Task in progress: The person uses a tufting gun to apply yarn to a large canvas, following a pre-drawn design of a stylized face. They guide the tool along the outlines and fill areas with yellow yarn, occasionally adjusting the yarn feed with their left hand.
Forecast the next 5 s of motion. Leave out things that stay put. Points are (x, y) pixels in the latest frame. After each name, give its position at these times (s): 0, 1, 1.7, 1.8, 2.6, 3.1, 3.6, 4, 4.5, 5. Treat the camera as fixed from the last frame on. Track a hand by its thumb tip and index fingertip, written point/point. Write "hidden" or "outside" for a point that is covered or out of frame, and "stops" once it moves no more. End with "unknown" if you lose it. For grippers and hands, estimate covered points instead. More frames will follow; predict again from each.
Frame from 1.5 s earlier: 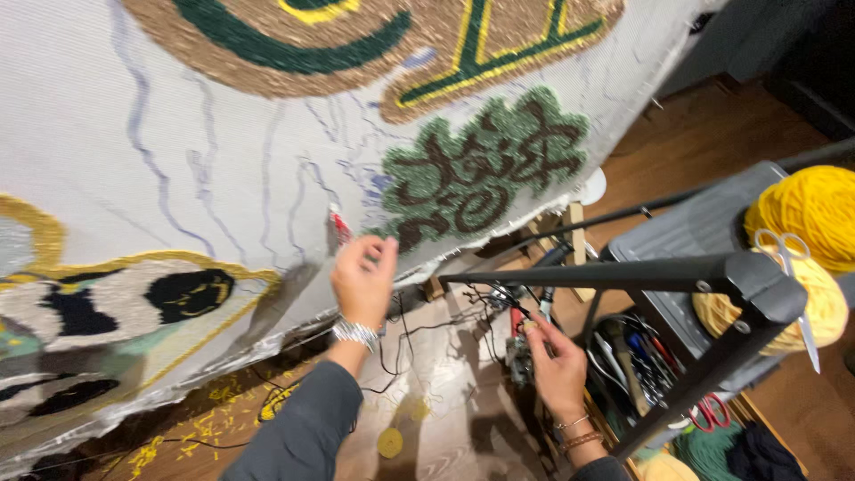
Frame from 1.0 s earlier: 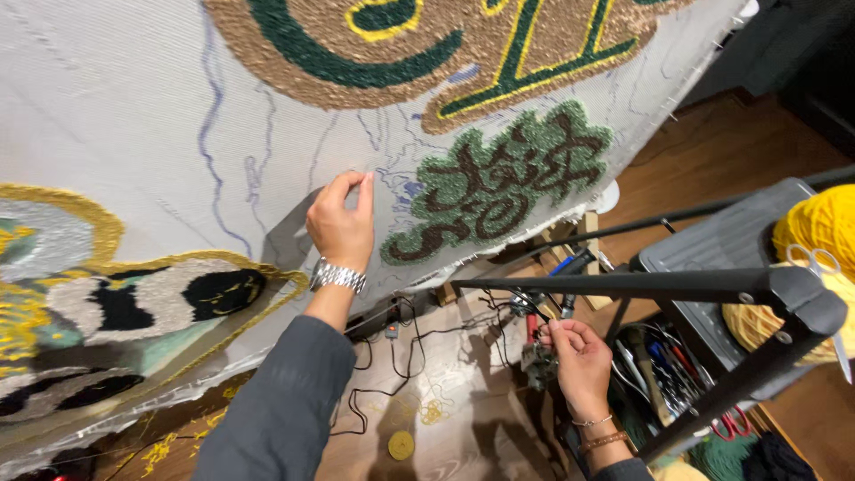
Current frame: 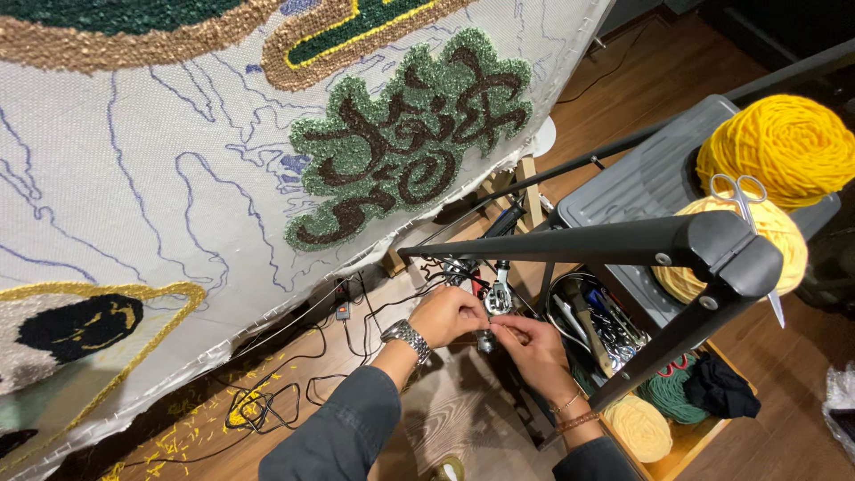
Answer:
yarn threader with red and white tassel: hidden (493, 273) hidden hidden hidden (489, 309) hidden hidden hidden hidden
strand of pale yellow yarn: (489, 322) (521, 322) (518, 320) (518, 320) (511, 314) (508, 324) (506, 347) (520, 324) (503, 332) (498, 326)
left hand: (488, 324)/(482, 320) (498, 293)/(504, 293) (497, 275)/(499, 275) (497, 273)/(498, 273) (496, 283)/(493, 281) (504, 291)/(495, 297) (503, 338)/(504, 336) (504, 349)/(502, 345) (503, 346)/(502, 338) (493, 341)/(487, 334)
right hand: (494, 331)/(492, 323) (529, 331)/(526, 321) (518, 329)/(518, 318) (519, 328)/(520, 318) (513, 318)/(514, 312) (508, 327)/(514, 325) (506, 351)/(514, 349) (520, 337)/(522, 327) (507, 337)/(502, 330) (505, 331)/(505, 324)

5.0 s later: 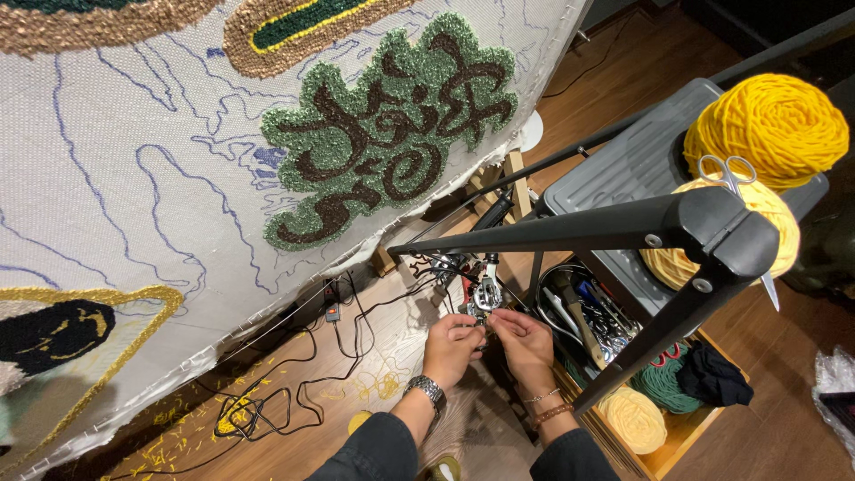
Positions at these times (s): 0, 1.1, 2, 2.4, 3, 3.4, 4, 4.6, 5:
yarn threader with red and white tassel: hidden hidden (481, 279) (483, 289) (487, 306) (490, 319) (566, 373) (795, 163) (795, 163)
strand of pale yellow yarn: (486, 315) (491, 302) (495, 275) (501, 277) (519, 315) (504, 329) (732, 342) hidden hidden
left hand: (481, 330)/(476, 323) (486, 273)/(484, 274) (493, 287)/(496, 278) (495, 285)/(499, 280) (490, 299)/(488, 294) (494, 303)/(501, 303) (574, 366)/(581, 365) (538, 352)/(543, 355) (506, 332)/(512, 337)
right hand: (493, 320)/(493, 313) (492, 305)/(504, 300) (499, 277)/(497, 273) (504, 276)/(500, 274) (513, 283)/(508, 283) (502, 337)/(496, 337) (776, 352)/(769, 340) (849, 202)/(835, 197) (807, 186)/(780, 198)

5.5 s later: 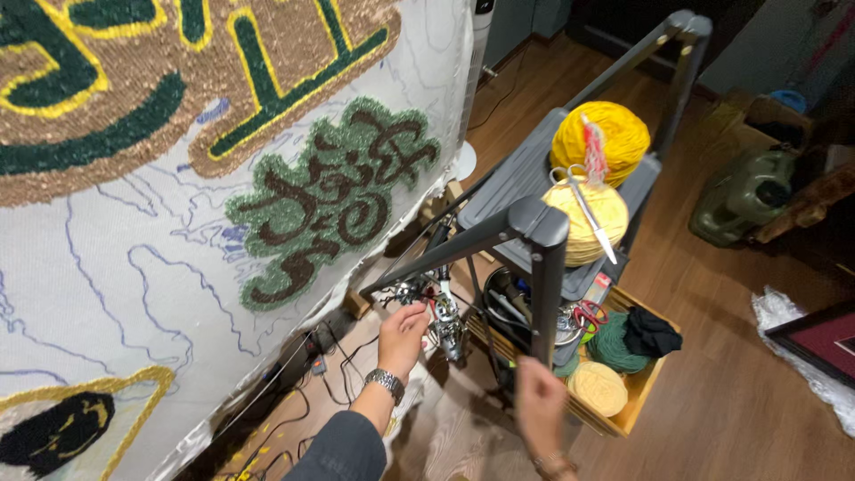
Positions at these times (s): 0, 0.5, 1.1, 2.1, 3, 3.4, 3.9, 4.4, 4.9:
red and silver tufting gun: (446, 318) (440, 311) (444, 322) (445, 383) outside (355, 477) (290, 443) outside outside
strand of pale yellow yarn: hidden hidden hidden hidden (301, 310) (147, 358) (28, 430) outside outside
left hand: (426, 316)/(426, 308) (391, 339)/(391, 333) (366, 362)/(369, 360) (381, 381)/(382, 365) (278, 393)/(270, 384) (194, 456)/(202, 431) outside/(139, 478) outside outside
right hand: (524, 360)/(520, 380) (427, 323)/(452, 312) (439, 325)/(455, 326) (442, 386)/(465, 383) (391, 437)/(369, 371) (512, 430)/(409, 450) outside outside outside

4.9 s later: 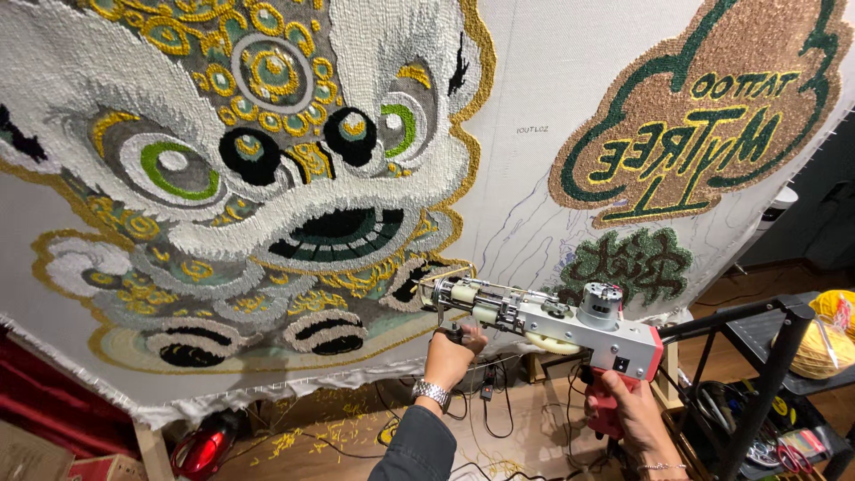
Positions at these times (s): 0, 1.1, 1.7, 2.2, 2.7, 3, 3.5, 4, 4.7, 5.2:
red and silver tufting gun: (561, 327) (550, 284) (583, 248) (593, 133) (559, 148) (551, 147) (545, 148) (532, 142) (503, 127) (499, 130)
strand of pale yellow yarn: (446, 273) (451, 227) (479, 182) (477, 148) (460, 175) (456, 177) (450, 177) (446, 173) (429, 155) (433, 148)
left hand: (485, 341)/(476, 338) (471, 277)/(473, 285) (485, 249)/(492, 248) (484, 152)/(483, 157) (465, 163)/(470, 166) (466, 160)/(467, 165) (463, 157)/(460, 168) (457, 156)/(457, 165) (438, 144)/(434, 148) (438, 141)/(431, 151)
right hand: (607, 371)/(595, 375) (576, 323)/(566, 328) (600, 302)/(581, 306) (616, 194)/(598, 220) (570, 200)/(550, 216) (548, 197)/(531, 214) (541, 200)/(525, 217) (518, 190)/(507, 208) (467, 169)/(460, 184) (462, 172)/(455, 189)

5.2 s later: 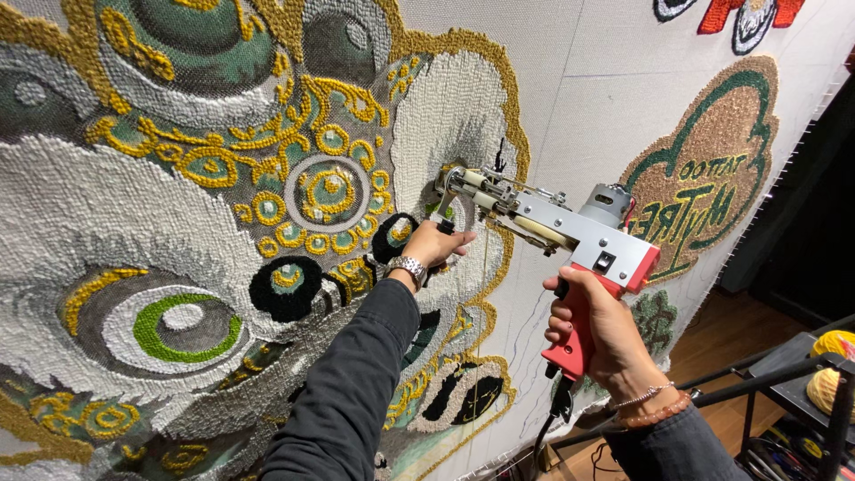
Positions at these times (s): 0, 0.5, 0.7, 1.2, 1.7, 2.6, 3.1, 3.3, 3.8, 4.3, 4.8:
red and silver tufting gun: (558, 223) (555, 217) (554, 219) (556, 221) (560, 227) (631, 255) (647, 252) (629, 252) (618, 252) stops
strand of pale yellow yarn: (466, 243) (465, 237) (467, 237) (464, 236) (460, 243) (537, 267) (540, 271) (533, 273) (521, 279) stops
left hand: (474, 237)/(461, 246) (472, 228)/(447, 234) (473, 227)/(452, 249) (472, 225)/(451, 251) (475, 227)/(451, 253) (542, 257)/(539, 253) (543, 259)/(543, 257) (528, 265)/(541, 264) (523, 272)/(526, 277) stops
right hand: (566, 272)/(550, 288) (564, 263)/(548, 283) (565, 263)/(549, 282) (564, 263)/(549, 281) (572, 264)/(551, 283) (662, 327)/(663, 330) (676, 326)/(661, 326) (663, 323)/(664, 329) (651, 320)/(640, 321) (648, 315)/(650, 322) (648, 313)/(641, 317)

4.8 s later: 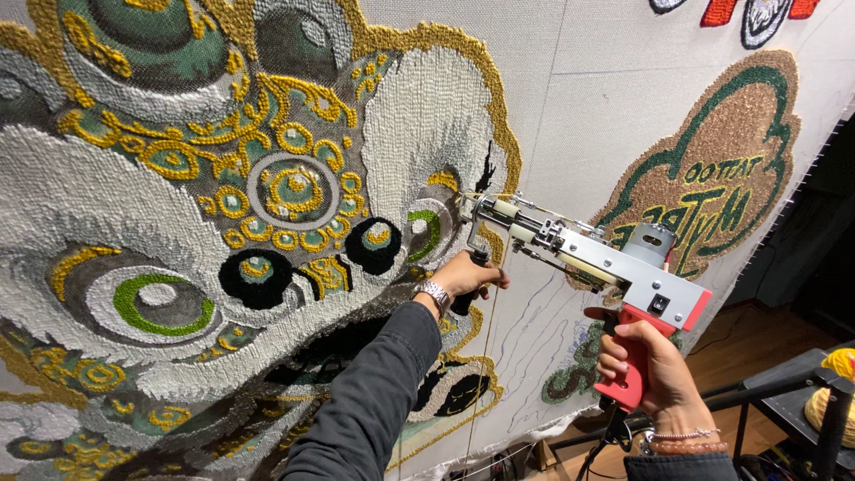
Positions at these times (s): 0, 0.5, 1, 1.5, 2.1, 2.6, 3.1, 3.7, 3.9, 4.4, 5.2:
red and silver tufting gun: (598, 258) (587, 250) (554, 231) (547, 235) (538, 232) (526, 233) (521, 233) (520, 238) (518, 235) (545, 232) (620, 236)
strand of pale yellow yarn: (498, 281) (493, 273) (468, 256) (450, 257) (452, 249) (461, 237) (482, 269) (483, 274) (483, 274) (475, 245) (508, 268)
left hand: (504, 273)/(505, 280) (506, 256)/(500, 262) (470, 236)/(462, 240) (451, 231)/(441, 236) (451, 230)/(445, 233) (444, 229)/(446, 218) (450, 220)/(448, 215) (449, 221)/(449, 218) (451, 219)/(449, 216) (471, 235)/(478, 228) (519, 250)/(523, 253)
right hand: (620, 325)/(614, 329) (604, 318)/(583, 308) (566, 293)/(565, 301) (550, 292)/(542, 292) (548, 294)/(545, 293) (545, 294)/(551, 268) (554, 295)/(565, 284) (563, 292)/(561, 267) (561, 293)/(562, 265) (596, 286)/(591, 246) (664, 302)/(633, 273)

